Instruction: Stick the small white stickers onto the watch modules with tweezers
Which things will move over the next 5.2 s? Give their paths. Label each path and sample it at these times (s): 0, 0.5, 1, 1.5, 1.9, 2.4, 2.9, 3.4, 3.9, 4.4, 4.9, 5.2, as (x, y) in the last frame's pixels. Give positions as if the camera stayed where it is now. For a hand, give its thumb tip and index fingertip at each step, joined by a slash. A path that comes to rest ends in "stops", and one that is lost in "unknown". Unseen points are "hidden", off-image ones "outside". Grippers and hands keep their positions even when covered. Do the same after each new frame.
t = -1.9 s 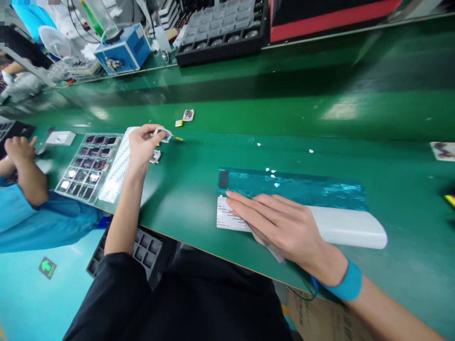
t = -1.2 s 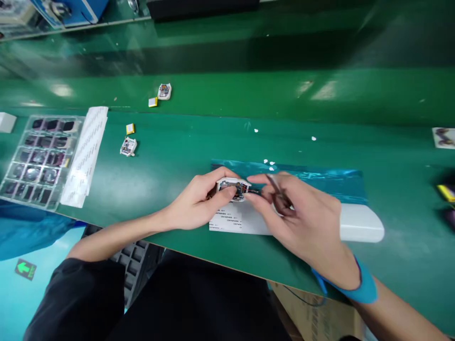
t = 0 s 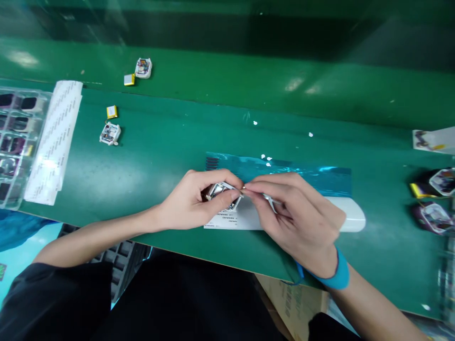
white watch module with yellow battery: (224, 195) (223, 200) (226, 193) (228, 194) (227, 200) (238, 205) (215, 219) (217, 218) (214, 217) (237, 192) (241, 201) (241, 203)
metal tweezers: (269, 200) (263, 225) (251, 206) (245, 214) (278, 203) (289, 186) (274, 185) (262, 187) (262, 188) (334, 173) (312, 175) (311, 176)
left hand: (238, 194)/(241, 199) (241, 196)/(241, 204) (229, 191)/(233, 186) (233, 196)/(231, 185) (232, 201)/(226, 195) (245, 210)/(242, 200) (212, 220)/(220, 215) (214, 220)/(221, 214) (214, 218)/(221, 212) (246, 205)/(251, 186) (249, 221)/(261, 192) (254, 223)/(261, 193)
right hand: (254, 190)/(242, 189) (258, 195)/(241, 188) (265, 190)/(240, 178) (258, 197)/(235, 183) (245, 193)/(231, 190) (257, 185)/(245, 200) (255, 183)/(254, 207) (243, 186)/(246, 207) (242, 189)/(246, 206) (320, 154)/(282, 175) (296, 165)/(257, 172) (293, 167)/(267, 185)

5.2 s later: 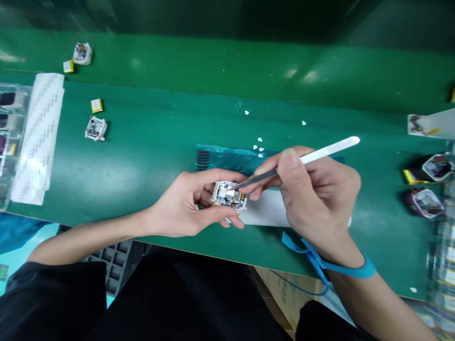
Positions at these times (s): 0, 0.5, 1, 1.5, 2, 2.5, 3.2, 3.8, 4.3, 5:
white watch module with yellow battery: hidden hidden (196, 151) (192, 160) (198, 173) (180, 115) (187, 132) (182, 141) (184, 138) (142, 38)
metal tweezers: (297, 163) (301, 169) (299, 174) (240, 165) (231, 165) (266, 175) (240, 197) (231, 200) (241, 203) (238, 206)
left hand: (243, 215)/(250, 184) (231, 199)/(248, 186) (198, 148)/(210, 149) (191, 156)/(199, 162) (196, 167)/(196, 171) (185, 129)/(193, 135) (197, 144)/(188, 145) (201, 151)/(184, 156) (209, 151)/(197, 150) (163, 108)/(166, 112)
right hand: (280, 155)/(254, 175) (273, 164)/(249, 189) (270, 169)/(257, 156) (230, 168)/(218, 154) (229, 162)/(213, 158) (252, 170)/(235, 160) (233, 195)/(214, 187) (228, 198)/(212, 187) (231, 191)/(215, 179) (231, 195)/(218, 185)

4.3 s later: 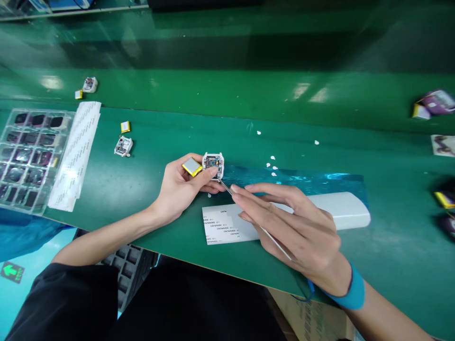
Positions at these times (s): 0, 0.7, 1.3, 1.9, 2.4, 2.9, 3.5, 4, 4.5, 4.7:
white watch module with yellow battery: (213, 166) (178, 87) stops
white watch module with yellow battery: (124, 146) (124, 146) (119, 148) (132, 130) (214, 162) (234, 198) (231, 202) (229, 202) (231, 210) (232, 212)
metal tweezers: (257, 221) (255, 223) (257, 220) (258, 216) (289, 212) (258, 204) (267, 217) (266, 228) (280, 232) (270, 236)
left hand: (225, 170)/(213, 168) (182, 129)/(184, 132) (134, 145)/(121, 147) (134, 123)/(114, 105) (227, 151)/(221, 142) (237, 206)/(272, 176) (238, 206)/(248, 194) (233, 199)/(248, 190) (244, 208)/(246, 215) (244, 208)/(239, 222)
right hand: (246, 208)/(232, 197) (247, 212)/(235, 202) (249, 207)/(238, 200) (250, 205)/(241, 199) (269, 203)/(250, 195) (252, 197)/(244, 186) (252, 201)/(245, 197) (263, 204)/(243, 200) (260, 203)/(249, 200) (265, 210)/(248, 201)

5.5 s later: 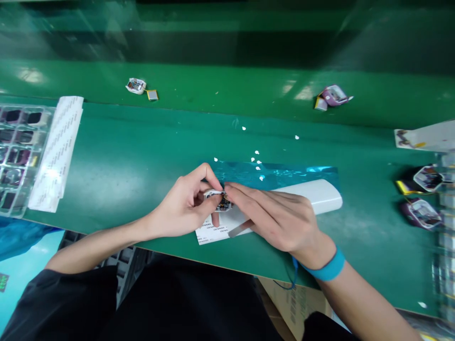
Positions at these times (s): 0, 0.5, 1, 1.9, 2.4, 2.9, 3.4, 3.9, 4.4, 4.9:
white watch module with yellow battery: (218, 200) (224, 199) hidden (211, 233) (211, 221) (254, 226) (252, 223) (223, 211) (202, 192) (209, 221)
metal tweezers: (242, 228) (252, 204) (288, 186) (241, 195) (287, 173) (282, 179) (282, 180) (320, 183) (239, 174) (251, 184)
white sticker sheet: (268, 209) (268, 209) (268, 209) (268, 209) (268, 209) (268, 209) (268, 209) (268, 209) (268, 209) (257, 209)
left hand: (224, 199)/(217, 192) (220, 203)/(217, 200) (233, 251)/(241, 239) (202, 233)/(215, 226) (209, 207)/(215, 205) (240, 233)/(246, 213) (235, 224)/(248, 209) (208, 194)/(219, 186) (195, 186)/(206, 182) (198, 192)/(208, 189)
right hand: (247, 204)/(227, 190) (228, 199)/(224, 189) (260, 178)/(250, 210) (224, 199)/(231, 215) (281, 158)/(264, 181) (268, 168)/(252, 195) (266, 169)/(250, 196) (292, 172)/(262, 180) (231, 175)/(217, 171) (246, 178)/(227, 165)

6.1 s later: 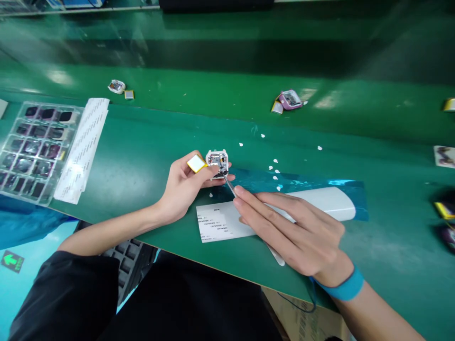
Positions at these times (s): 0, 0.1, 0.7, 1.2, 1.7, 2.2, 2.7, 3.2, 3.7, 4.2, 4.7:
white watch module with yellow battery: (218, 163) (216, 164) (224, 164) (216, 152) (204, 128) (190, 100) stops
purple watch module with yellow battery: (290, 99) (290, 99) (290, 99) (290, 99) (290, 99) (269, 99) (248, 200) (235, 201) (233, 204) stops
metal tweezers: (252, 219) (250, 220) (250, 220) (258, 217) (253, 223) (247, 231) (286, 234) (267, 229) (254, 226) (273, 233) (270, 216)
left hand: (223, 166)/(207, 173) (223, 166)/(207, 174) (231, 166)/(216, 172) (219, 158)/(208, 148) (226, 100)/(219, 81) (263, 106)/(264, 102) (253, 195)/(246, 181) (239, 206)/(241, 194) (236, 207)/(238, 200) (244, 207)/(245, 204) (241, 205)/(239, 198)
right hand: (248, 212)/(234, 205) (246, 213)/(234, 204) (245, 212)/(235, 199) (251, 206)/(242, 195) (248, 218)/(237, 204) (241, 225)/(233, 214) (268, 211)/(277, 180) (251, 203)/(248, 198) (260, 207)/(243, 202) (261, 203)/(250, 201) (273, 193)/(255, 178)

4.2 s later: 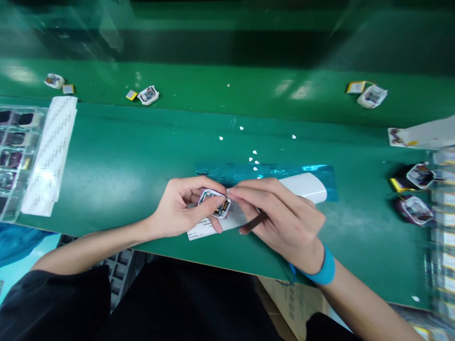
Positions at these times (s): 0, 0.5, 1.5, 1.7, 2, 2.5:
purple watch module with yellow battery: (214, 203) (212, 200) (211, 200) (213, 203) (218, 205) (192, 237)
metal tweezers: (253, 224) (250, 207) (237, 235) (246, 209) (256, 202) (254, 201)
left hand: (225, 201)/(227, 198) (223, 199)/(221, 192) (220, 199)/(216, 200) (219, 202)/(218, 202) (227, 213)/(230, 206) (187, 236)/(198, 237)
right hand: (242, 195)/(230, 194) (253, 184)/(233, 171) (235, 204)/(220, 194) (227, 199)/(221, 196) (237, 200)/(229, 203) (240, 195)/(222, 203)

